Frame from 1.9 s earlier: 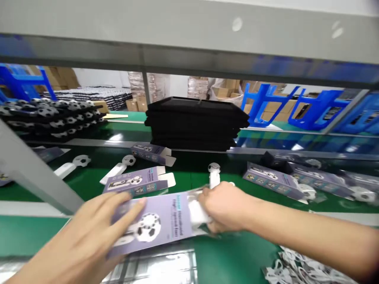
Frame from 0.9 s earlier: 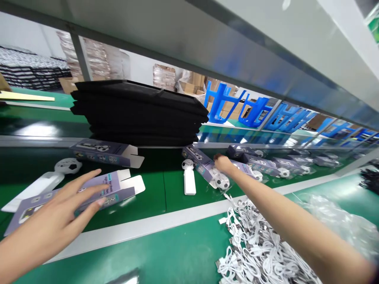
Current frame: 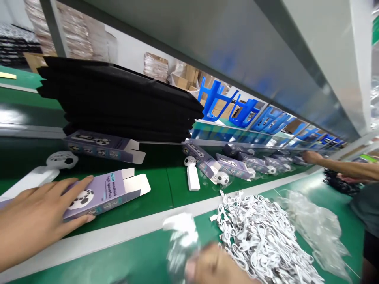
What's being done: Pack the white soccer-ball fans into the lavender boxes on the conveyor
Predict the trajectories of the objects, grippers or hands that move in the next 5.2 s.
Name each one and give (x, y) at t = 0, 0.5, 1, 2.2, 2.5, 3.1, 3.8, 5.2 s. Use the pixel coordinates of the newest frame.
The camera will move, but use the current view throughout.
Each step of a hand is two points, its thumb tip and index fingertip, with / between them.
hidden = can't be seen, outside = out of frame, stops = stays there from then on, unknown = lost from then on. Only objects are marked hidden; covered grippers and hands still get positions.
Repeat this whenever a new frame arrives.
lavender fan box: hidden hidden (149, 184) (217, 169) stops
lavender fan box: (102, 147) (102, 147) (102, 147) (39, 176) (8, 201) (112, 170) (2, 177) (170, 170)
white soccer-ball fan: (192, 174) (200, 175) (183, 192) (246, 176) stops
white soccer-ball fan: (39, 175) (39, 175) (39, 175) (39, 175) (127, 182) (161, 171) (167, 182) (204, 182)
clear plastic tray: (181, 245) (206, 181) (190, 199) (201, 188) hidden hidden hidden hidden
clear plastic tray: hidden hidden hidden (145, 235) (98, 200) (156, 165) (167, 180) (206, 186)
right hand: (187, 239)/(198, 249) (203, 171)/(195, 174) (184, 195)/(183, 183) (131, 213)/(153, 228) (115, 177)/(106, 177) (162, 187)/(163, 174) (176, 188)/(170, 181) (212, 175)/(208, 173)

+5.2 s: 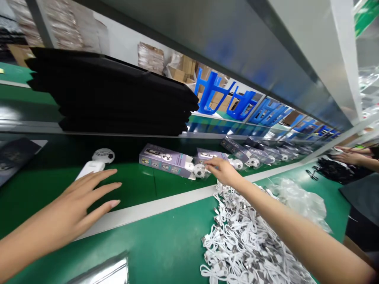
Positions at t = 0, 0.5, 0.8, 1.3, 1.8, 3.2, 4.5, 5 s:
lavender fan box: (18, 156) outside outside (39, 171) (67, 176) (135, 164) stops
lavender fan box: hidden outside outside outside outside hidden (21, 173) (19, 162)
white soccer-ball fan: (95, 164) (95, 164) (95, 164) (117, 179) (149, 155) (171, 177) stops
clear plastic tray: hidden hidden hidden (104, 190) (146, 155) (172, 180) stops
left hand: (108, 204)/(121, 187) outside (11, 192)/outside (32, 191)/(32, 166) (52, 199)/(68, 171) (75, 181)/(84, 157) (29, 176)/(1, 168) (28, 176)/(13, 157)

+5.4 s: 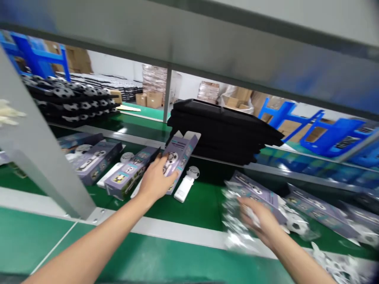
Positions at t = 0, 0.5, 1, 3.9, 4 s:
lavender fan box: (176, 159) (180, 166) (235, 195) (269, 213) (269, 213)
lavender fan box: (131, 172) (131, 172) (131, 172) (181, 143) (182, 143)
white soccer-ball fan: (187, 185) (213, 195) (262, 213) (315, 228) (315, 228)
white soccer-ball fan: (137, 189) (137, 189) (137, 189) (209, 198) (210, 199)
clear plastic tray: hidden (212, 200) (262, 218) hidden hidden
left hand: (175, 170)/(169, 155) (172, 179)/(176, 161) (220, 204)/(222, 186) (179, 175)/(160, 154) (179, 174)/(161, 153)

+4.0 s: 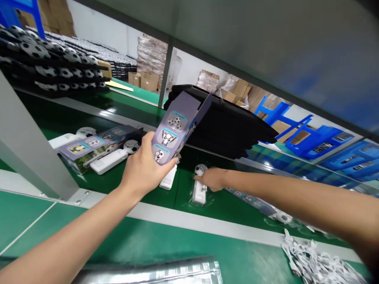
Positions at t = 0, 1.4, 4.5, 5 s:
lavender fan box: (179, 126) (292, 198) stops
lavender fan box: hidden (178, 162) (259, 196) (259, 196)
white soccer-ball fan: (200, 186) (319, 215) stops
clear plastic tray: (201, 196) (294, 211) hidden hidden
left hand: (173, 159)/(155, 135) (181, 173)/(164, 164) unknown
right hand: (209, 183)/(197, 179) outside (287, 207)/(286, 209) unknown

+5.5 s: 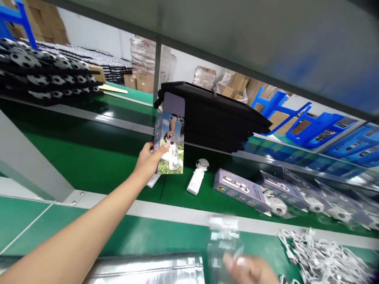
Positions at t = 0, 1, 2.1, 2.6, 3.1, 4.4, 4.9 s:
lavender fan box: (171, 134) (199, 154) (219, 160) stops
lavender fan box: hidden hidden hidden hidden (198, 186) (265, 186) (265, 186)
white soccer-ball fan: (198, 177) (225, 163) (281, 172) stops
white soccer-ball fan: (153, 180) (153, 180) (153, 180) (199, 184) (222, 185) (282, 196) (282, 196)
clear plastic tray: (224, 246) (224, 167) hidden hidden hidden hidden hidden
clear plastic tray: hidden hidden hidden (207, 192) (231, 188) (286, 198) (286, 198)
coiled white cable: hidden hidden hidden hidden hidden (287, 235) (287, 191)
left hand: (168, 144)/(161, 145) (179, 164)/(190, 150) unknown
right hand: (217, 248)/(222, 271) (220, 166)/(215, 162) unknown

